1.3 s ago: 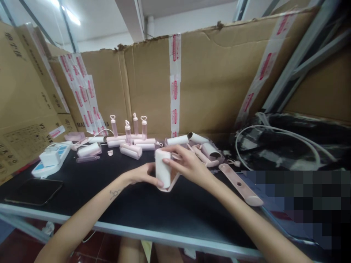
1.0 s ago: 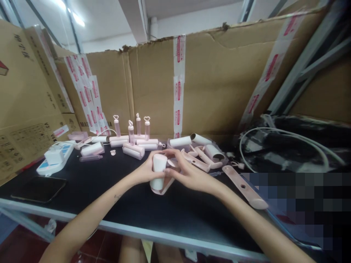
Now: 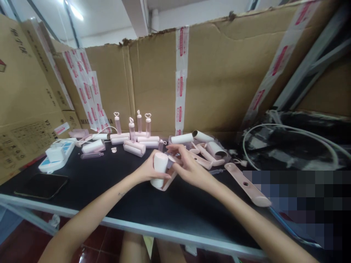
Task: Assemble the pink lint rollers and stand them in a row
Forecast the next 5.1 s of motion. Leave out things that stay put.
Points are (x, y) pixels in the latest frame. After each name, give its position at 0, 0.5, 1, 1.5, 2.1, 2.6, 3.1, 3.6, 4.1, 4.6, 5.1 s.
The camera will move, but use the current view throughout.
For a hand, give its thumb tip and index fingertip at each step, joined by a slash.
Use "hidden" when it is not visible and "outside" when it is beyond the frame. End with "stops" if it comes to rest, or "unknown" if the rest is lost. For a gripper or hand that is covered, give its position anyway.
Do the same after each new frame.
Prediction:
white lint roll: (159, 169) (163, 169) (162, 181) (161, 187) (160, 190) (149, 161) (167, 149) (171, 174) (165, 175) (166, 177) (162, 182)
pink roller frame: (169, 179) (170, 173) (171, 173) (170, 180) (171, 186) (158, 163) (172, 142) (168, 165) (164, 167) (165, 168) (162, 173)
translucent pink handle tube: hidden (160, 147) (160, 147) (160, 147) (160, 147) (160, 147) (160, 147) (160, 147) (151, 149) (145, 150) (159, 152)
left hand: (171, 179)/(164, 157) (169, 185)/(166, 165) (163, 182)/(161, 174) (162, 186)/(160, 179) (161, 187)/(157, 182) (161, 166)/(153, 149) (166, 147)/(159, 137) (159, 152)/(158, 144) (169, 153)/(166, 152) (150, 150)/(149, 153) (160, 160)/(159, 153)
right hand: (175, 163)/(168, 151) (173, 173)/(174, 170) (166, 180)/(171, 163) (165, 189)/(178, 174) (162, 192)/(180, 178) (176, 152)/(173, 150) (176, 149)/(173, 138) (175, 166)/(168, 160) (172, 171)/(164, 164) (171, 170)/(164, 164) (182, 151)/(177, 150)

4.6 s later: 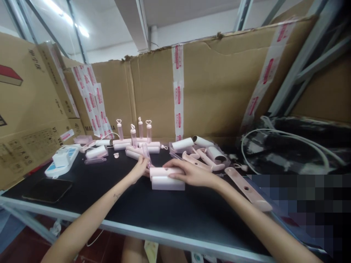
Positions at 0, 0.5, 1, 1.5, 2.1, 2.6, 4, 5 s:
translucent pink handle tube: (146, 154) (159, 155) (163, 160) (162, 163) stops
left hand: (151, 155)/(150, 158) (161, 164)/(160, 157) (165, 173)/(164, 165) (163, 178)/(163, 167) (142, 150)/(144, 148) (118, 157)/(119, 154) stops
right hand: (171, 173)/(165, 168) (182, 155)/(177, 154) (201, 147)/(197, 147) (168, 146)/(167, 144) (164, 152)/(164, 150) (172, 137)/(167, 138) (161, 152)/(158, 151) (157, 144)/(161, 149)

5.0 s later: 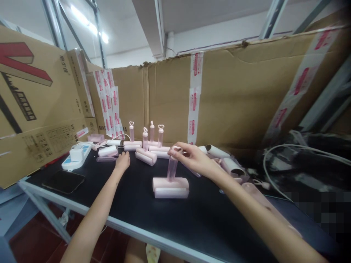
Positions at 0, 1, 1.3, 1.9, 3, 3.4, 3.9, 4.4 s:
white lint roll: (171, 192) (171, 192) (168, 192) (167, 163) stops
pink roller frame: (171, 183) (171, 183) (168, 183) (166, 158) stops
translucent purple roller cover: (171, 196) (171, 196) (169, 196) (165, 167) stops
translucent pink handle tube: (172, 169) (172, 169) (171, 170) (167, 148) stops
pink heart loop cap: (175, 153) (173, 152) (174, 155) (168, 136) stops
pink heart loop cap: hidden hidden hidden (136, 146) (161, 174) (157, 161) (170, 169) (168, 172)
translucent pink handle tube: (192, 169) (192, 169) (192, 169) (192, 169) (185, 171) (192, 165) (180, 170) (177, 175)
left hand: (128, 158)/(129, 156) (128, 158)/(129, 156) (127, 160)/(128, 158) (141, 149)/(140, 147) (162, 177)/(164, 171) (160, 162)/(159, 159) (167, 167)/(167, 166) (170, 172)/(169, 170)
right hand: (171, 150)/(174, 155) (168, 152)/(168, 156) (179, 189)/(172, 175) (190, 153)/(186, 153) (186, 171)/(185, 170) (195, 161)/(197, 162) (179, 176)/(173, 162) (178, 182)/(171, 167)

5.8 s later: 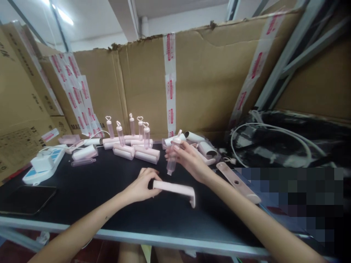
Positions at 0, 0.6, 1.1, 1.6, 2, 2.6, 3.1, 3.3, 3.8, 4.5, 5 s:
pink heart loop cap: (178, 138) (177, 154) (182, 152) (179, 152) (179, 153) (169, 150) (116, 155) (110, 161) (111, 155) (107, 153) (119, 147)
translucent pink handle tube: (172, 161) (172, 176) (173, 172) (172, 173) (174, 173) (170, 170) (136, 163) (129, 163) (125, 157) (124, 156) (133, 158)
pink roller frame: (174, 188) (173, 192) (173, 189) (171, 189) (174, 191) (170, 190) (159, 171) (150, 165) (138, 166) (142, 164) (148, 169)
white lint roll: (207, 150) (207, 150) (207, 150) (207, 150) (207, 150) (207, 150) (207, 148) (208, 150) (212, 142) (167, 169) (168, 186)
translucent purple roller cover: (213, 159) (213, 159) (213, 159) (213, 159) (213, 159) (213, 159) (211, 154) (210, 153) (209, 150) (206, 186) (200, 179)
left hand: (158, 188)/(159, 182) (165, 193)/(162, 185) (165, 192)/(163, 183) (163, 193)/(162, 183) (165, 196)/(164, 184) (161, 189)/(160, 182) (160, 181)/(159, 171) (154, 171)/(155, 163) (141, 156)/(148, 153) (148, 160)/(148, 158) (155, 168)/(156, 166)
right hand: (175, 148)/(174, 145) (169, 168)/(172, 163) (174, 166)/(177, 159) (173, 172)/(169, 163) (166, 175)/(172, 169) (163, 167)/(166, 163) (208, 148)/(213, 150) (211, 150)/(212, 148) (214, 138)/(212, 139) (171, 163)/(167, 163) unknown

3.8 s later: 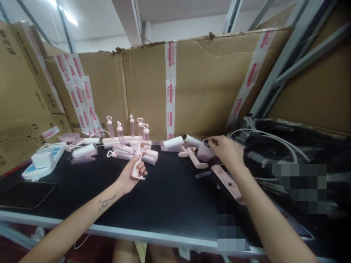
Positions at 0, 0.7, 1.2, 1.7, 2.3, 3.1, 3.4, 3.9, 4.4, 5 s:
pink heart loop cap: (111, 154) (108, 151) (119, 147) (116, 147) (119, 147) (118, 149) (117, 148) (109, 147) (109, 151) (102, 152)
translucent pink handle tube: (124, 156) (123, 155) (132, 158) (129, 155) (134, 159) (130, 157) (130, 156) (123, 153) (123, 157) (118, 155)
pink roller frame: (137, 165) (140, 163) (146, 168) (143, 167) (147, 172) (144, 169) (144, 169) (138, 161) (141, 164) (136, 158)
white lint roll: (208, 145) (164, 168) (165, 183) (165, 183) (165, 183) (153, 179) (151, 179) (153, 175) (157, 178) (156, 179)
translucent purple roller cover: (205, 153) (200, 186) (198, 178) (196, 173) stops
round pink roll end plug: hidden hidden hidden hidden (174, 197) (161, 192) (155, 191) hidden hidden hidden
round pink roll end plug: hidden hidden (180, 154) (180, 154) (180, 154) (180, 154) (180, 154) (180, 154) (171, 165) (165, 168)
left hand: (140, 155)/(146, 154) (146, 160)/(147, 158) (153, 168)/(154, 166) (149, 164)/(152, 162) (152, 168)/(154, 167) (149, 165)/(151, 163) (149, 166)/(151, 166) (142, 159)/(146, 155) (146, 163)/(150, 160) (139, 156)/(143, 152)
right hand: (210, 142)/(209, 142) (168, 163)/(165, 163) unknown

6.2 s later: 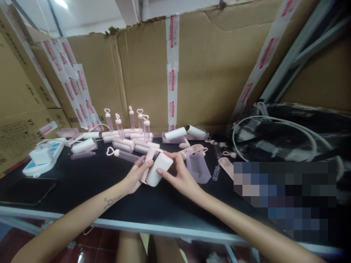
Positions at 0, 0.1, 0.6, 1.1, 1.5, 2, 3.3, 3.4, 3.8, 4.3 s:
pink heart loop cap: (112, 152) (112, 151) (129, 147) (180, 148) hidden hidden (173, 150) (173, 150) (173, 150) hidden
translucent pink handle tube: (128, 156) (128, 156) (143, 157) hidden hidden hidden (171, 158) (171, 158) (162, 141) (164, 141)
pink roller frame: (148, 164) (147, 164) (153, 169) (191, 176) (166, 151) (172, 162) (165, 152) (163, 148) (148, 147) (146, 150)
white lint roll: (159, 169) (158, 169) (164, 177) (175, 186) (157, 155) (159, 159) (157, 158) (155, 155) (139, 148) (137, 152)
round pink roll end plug: (167, 156) (166, 156) (169, 160) (173, 171) (157, 146) hidden hidden hidden hidden hidden
left hand: (152, 161)/(153, 156) (152, 160)/(153, 156) (157, 169)/(161, 164) (165, 171)/(176, 171) (169, 166)/(157, 143) (164, 172)/(164, 149) (160, 166)/(160, 149) (161, 163)/(158, 146) (150, 145)/(147, 140) (144, 142)/(145, 144)
right hand: (160, 170)/(164, 156) (160, 170)/(164, 155) (166, 177)/(168, 150) (177, 193)/(175, 164) (157, 154)/(159, 144) (173, 162)/(165, 153) (180, 166)/(171, 134) (185, 154)/(181, 126) (186, 145)/(181, 141) (170, 145)/(172, 142)

